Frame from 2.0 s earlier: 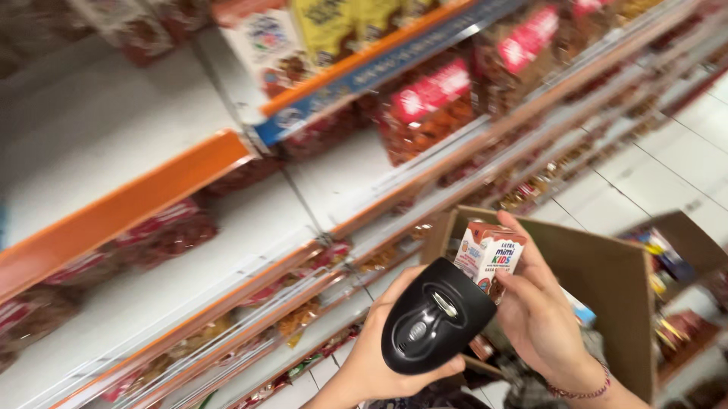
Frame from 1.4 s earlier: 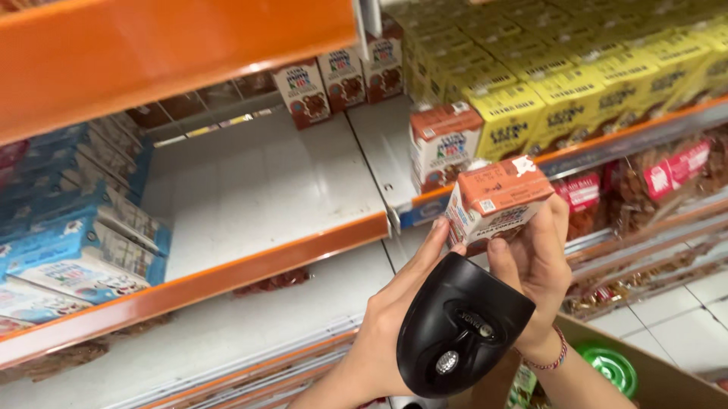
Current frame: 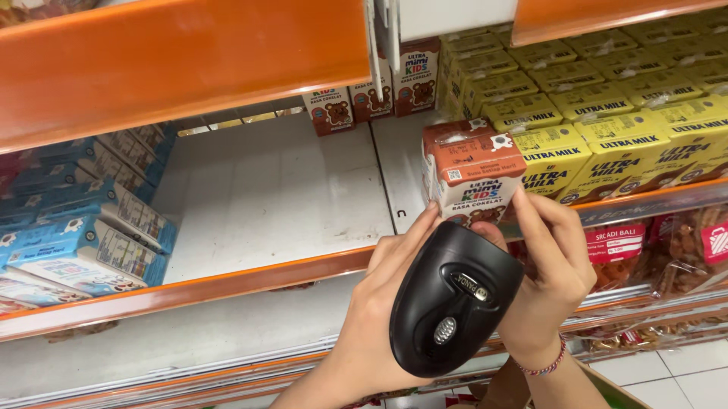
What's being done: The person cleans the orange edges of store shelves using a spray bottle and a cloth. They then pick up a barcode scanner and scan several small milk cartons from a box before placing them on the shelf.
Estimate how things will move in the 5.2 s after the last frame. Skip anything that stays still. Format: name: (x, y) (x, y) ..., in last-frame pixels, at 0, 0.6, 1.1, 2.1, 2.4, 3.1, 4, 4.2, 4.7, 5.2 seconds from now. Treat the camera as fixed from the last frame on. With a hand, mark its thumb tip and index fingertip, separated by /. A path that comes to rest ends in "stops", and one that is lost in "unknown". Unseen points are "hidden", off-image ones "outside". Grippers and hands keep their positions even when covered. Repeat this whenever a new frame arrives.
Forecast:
black barcode scanner: (453, 300) (462, 285) (464, 282) (456, 313) (445, 355) outside outside outside outside outside
brown chocolate milk carton: (478, 182) (478, 174) (476, 170) (469, 197) (429, 171) stops
left hand: (472, 330)/(451, 236) (472, 328)/(450, 220) (467, 324)/(456, 224) (483, 367)/(480, 296) (488, 376)/(479, 329) outside outside outside outside outside
right hand: (479, 221)/(518, 186) (508, 220)/(523, 184) (502, 223)/(518, 188) (488, 243)/(506, 180) (517, 290)/(577, 230) outside outside outside outside outside

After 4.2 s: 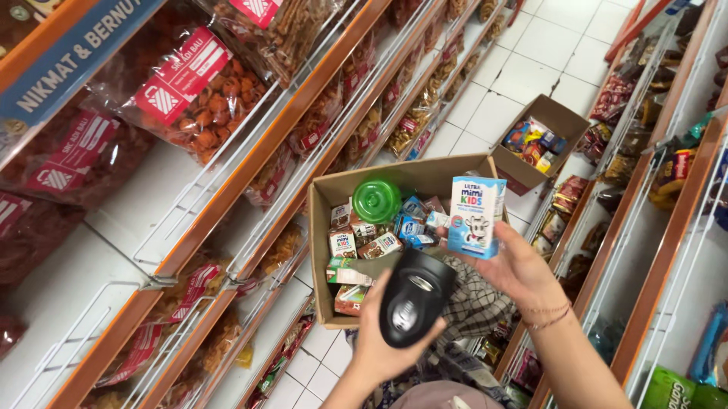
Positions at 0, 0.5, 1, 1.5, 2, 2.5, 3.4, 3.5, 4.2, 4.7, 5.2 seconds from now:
blue and white milk carton: (475, 216) (453, 253) (384, 281) (263, 365) outside outside outside outside outside outside outside
left hand: (442, 323)/(417, 283) (438, 388)/(422, 347) outside/(379, 358) outside outside outside outside outside outside outside outside
right hand: (497, 220)/(459, 206) (484, 248)/(441, 234) (420, 261)/(375, 243) (299, 336)/(263, 306) outside outside outside outside outside outside outside

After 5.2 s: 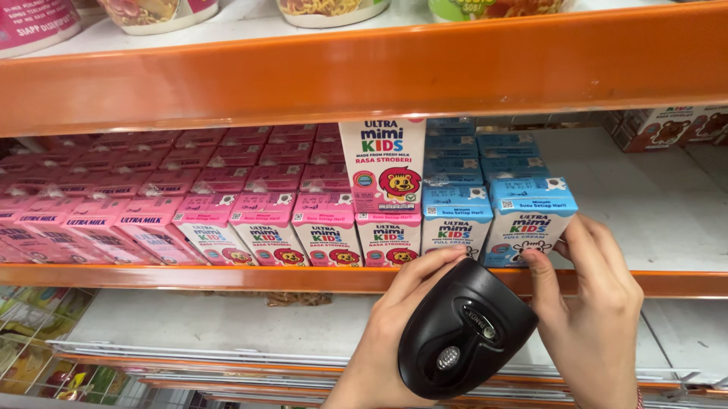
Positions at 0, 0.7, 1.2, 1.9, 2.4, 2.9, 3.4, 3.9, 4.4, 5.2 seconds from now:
black barcode scanner: (464, 329) (456, 381) outside outside outside outside stops
blue and white milk carton: (528, 222) (506, 240) hidden hidden hidden hidden hidden hidden hidden hidden
left hand: (470, 365)/(465, 270) (460, 404)/(472, 349) outside outside outside outside outside outside outside outside
right hand: (529, 251)/(552, 212) (535, 309)/(592, 264) outside outside outside outside outside outside outside outside

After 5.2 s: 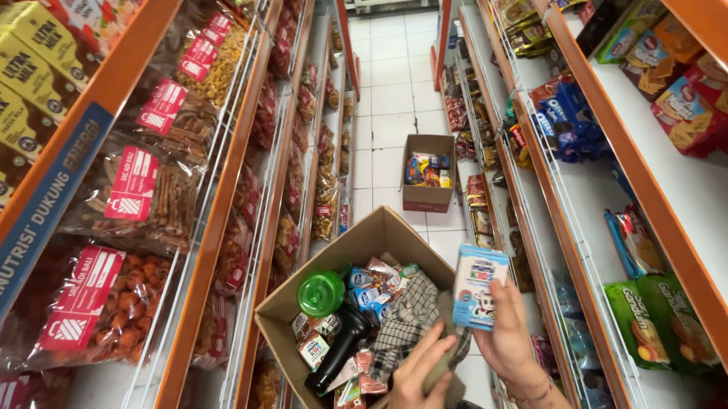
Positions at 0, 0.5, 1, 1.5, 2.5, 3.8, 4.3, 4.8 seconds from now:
blue and white milk carton: (479, 287) (419, 317) (449, 302) (452, 269) (464, 286) (426, 275) (396, 291) (425, 289)
olive green cloth: (441, 369) (408, 279) (421, 297) (377, 314) (321, 356) stops
gray plaid cloth: (412, 324) (412, 324) (412, 324) (412, 324) (421, 271) (380, 320) (340, 280) (364, 277)
left hand: (444, 369)/(447, 332) (414, 308)/(404, 272) (416, 331)/(417, 293) (394, 328)/(379, 299) (459, 315)/(431, 272) (386, 325)/(389, 294) (398, 321)/(380, 269) (402, 311)/(403, 284)
right hand: (492, 282)/(476, 269) (436, 303)/(426, 292) (463, 289)/(429, 258) (478, 250)/(442, 248) (469, 288)/(461, 253) (448, 270)/(435, 254) (419, 306)/(406, 276) (430, 315)/(438, 252)

